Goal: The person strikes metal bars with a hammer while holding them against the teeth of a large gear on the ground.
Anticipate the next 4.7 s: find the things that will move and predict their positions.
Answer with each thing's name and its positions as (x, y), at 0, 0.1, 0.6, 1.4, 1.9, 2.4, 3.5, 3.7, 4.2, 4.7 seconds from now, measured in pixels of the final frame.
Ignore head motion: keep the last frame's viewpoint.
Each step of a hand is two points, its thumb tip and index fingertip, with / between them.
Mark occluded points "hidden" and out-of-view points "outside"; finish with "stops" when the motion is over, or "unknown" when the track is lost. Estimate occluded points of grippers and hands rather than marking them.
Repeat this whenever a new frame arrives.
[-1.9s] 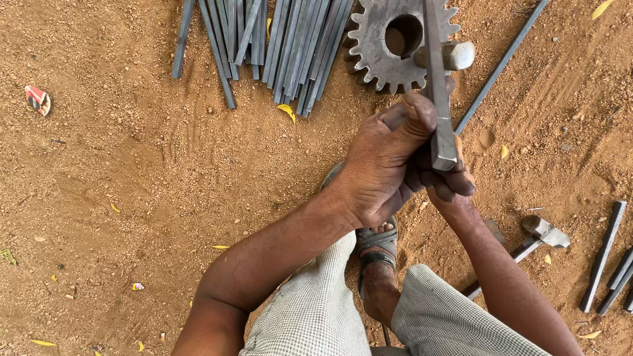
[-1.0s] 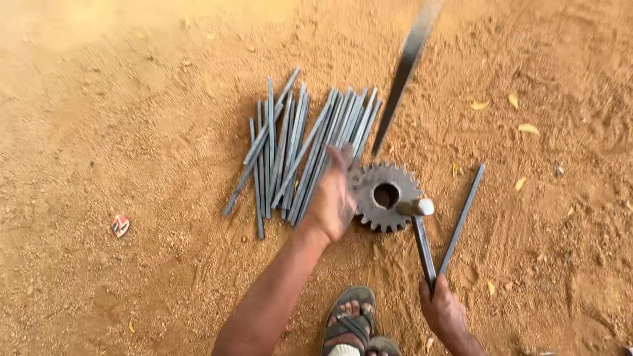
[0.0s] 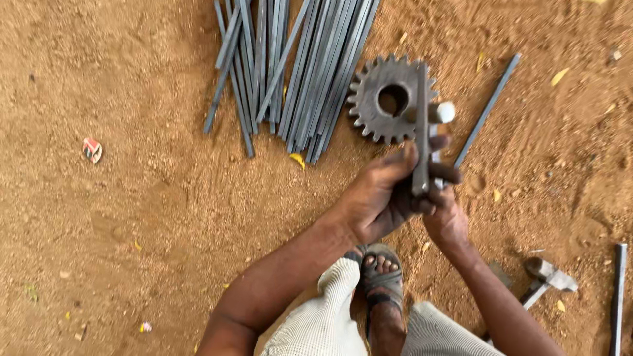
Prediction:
square steel bar: (422, 117) (421, 115) (420, 113) (417, 117) (394, 117) (399, 121) (406, 111) (408, 111) (400, 111) (205, 61)
metal-handled hammer: (435, 143) (435, 146) (441, 143) (439, 148) (450, 136) (446, 134) (440, 150) stops
left hand: (409, 144)/(445, 142) (404, 142)/(439, 140) (407, 147)/(427, 157) (393, 150)/(430, 144) (358, 184)/(358, 183) (368, 186)/(369, 194) (391, 140)/(431, 130) (394, 144)/(426, 135) (396, 152)/(414, 145) (307, 110)/(286, 88)
right hand: (426, 200)/(425, 191) (429, 197)/(426, 195) (422, 204)/(420, 197) (427, 199)/(440, 189) (443, 190)/(451, 201) (438, 186)/(448, 196) (427, 207)/(441, 199) (428, 205)/(444, 206) (430, 202)/(445, 204) (433, 194)/(447, 201)

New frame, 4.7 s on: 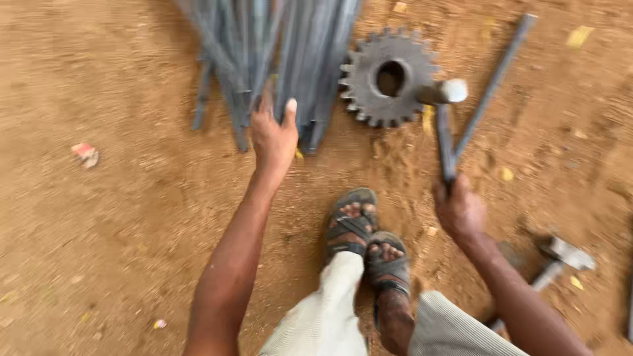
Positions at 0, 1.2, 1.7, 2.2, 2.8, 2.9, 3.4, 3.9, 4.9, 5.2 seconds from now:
square steel bar: (492, 89) (541, 133) (467, 186) (364, 202) (326, 171) (351, 148) (392, 75) (386, 86) (393, 149) (386, 144)
metal-handled hammer: (444, 133) (478, 250) (472, 179) (433, 132) (441, 125) (442, 129) (591, 150) (538, 97) (444, 131) (444, 130)
left hand: (293, 100)/(269, 78) (462, 170)/(464, 168) (397, 226)/(406, 206) (383, 185)/(425, 167) (366, 166)/(395, 162) (369, 171)/(381, 167) (383, 113)/(382, 144) (370, 150)/(374, 174) (400, 158)/(437, 157) (391, 143)/(423, 165)
right hand: (435, 181)/(451, 188) (453, 284)/(453, 288) (458, 223)/(463, 227) (417, 194)/(421, 187) (434, 186)/(440, 189) (438, 185)/(448, 187) (479, 194)/(479, 189) (468, 157)/(476, 154) (422, 193)/(438, 160) (427, 190)/(449, 181)

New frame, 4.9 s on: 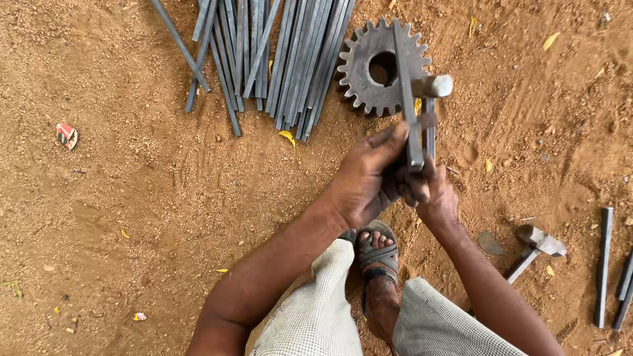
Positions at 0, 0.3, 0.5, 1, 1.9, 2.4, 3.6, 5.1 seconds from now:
square steel bar: (405, 84) (402, 79) (400, 79) (402, 78) (374, 93) (395, 57) (397, 82) (402, 81)
metal-handled hammer: (430, 124) (430, 123) (430, 123) (430, 123) (428, 125) (428, 125) (433, 116) (438, 110)
left hand: (397, 128)/(429, 128) (390, 112)/(418, 132) (386, 111)/(415, 131) (393, 110)/(423, 109) (372, 106)/(353, 113) (368, 77)/(389, 82) (378, 100)/(420, 101) (392, 100)/(421, 117)
right hand: (408, 181)/(424, 150) (413, 179)/(433, 171) (413, 177)/(434, 171) (421, 169)/(432, 175) (422, 167)/(431, 173) (420, 166)/(429, 173) (422, 174)/(437, 169) (419, 167)/(439, 156)

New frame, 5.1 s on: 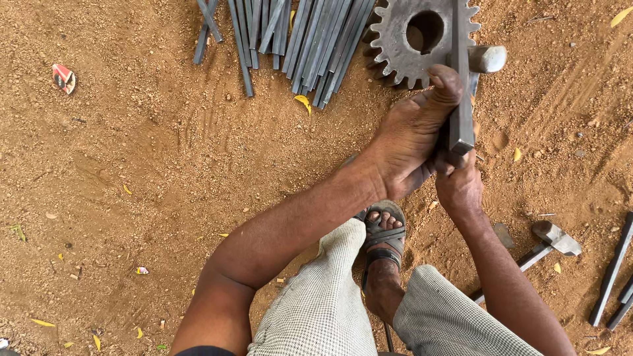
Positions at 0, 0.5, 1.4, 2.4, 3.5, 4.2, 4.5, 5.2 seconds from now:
square steel bar: (461, 59) (413, 52) (407, 72) (460, 48) (467, 87) (453, 82) (416, 73) (423, 39)
metal-handled hammer: (475, 94) (478, 84) (460, 104) (457, 100) hidden (465, 108) (465, 93) (595, 94)
left hand: (447, 82)/(471, 105) (377, 128)/(379, 135) (372, 139)/(396, 153) (432, 72)/(480, 77) (443, 85)/(467, 100) (431, 94)/(458, 106) (403, 117)/(406, 127) (396, 89)/(395, 123)
right hand: (442, 154)/(466, 146) (458, 153)/(463, 164) (442, 155)/(449, 162) (433, 152)/(439, 155) (434, 157)/(463, 136) (439, 154)/(454, 148) (447, 145)/(455, 153) (502, 110)/(484, 125)

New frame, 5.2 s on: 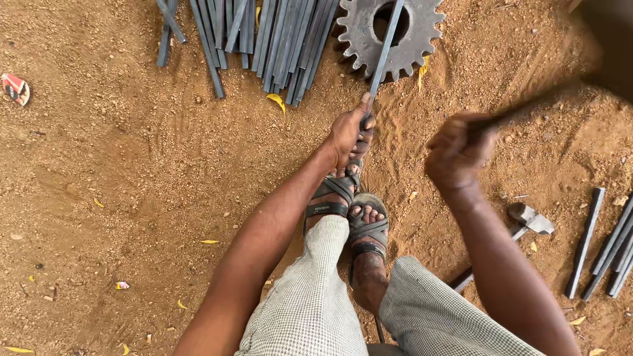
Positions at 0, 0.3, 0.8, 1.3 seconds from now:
square steel bar: (387, 44) (389, 53) (401, 73) (409, 51)
metal-handled hammer: (544, 97) (473, 57) (433, 89) (442, 72)
left hand: (364, 94)/(366, 127) (364, 98)/(368, 130) (387, 129)/(408, 127) (384, 58)/(414, 116)
right hand: (462, 113)/(448, 128) (437, 122)/(442, 128) (421, 140)/(430, 149) (409, 145)/(437, 132)

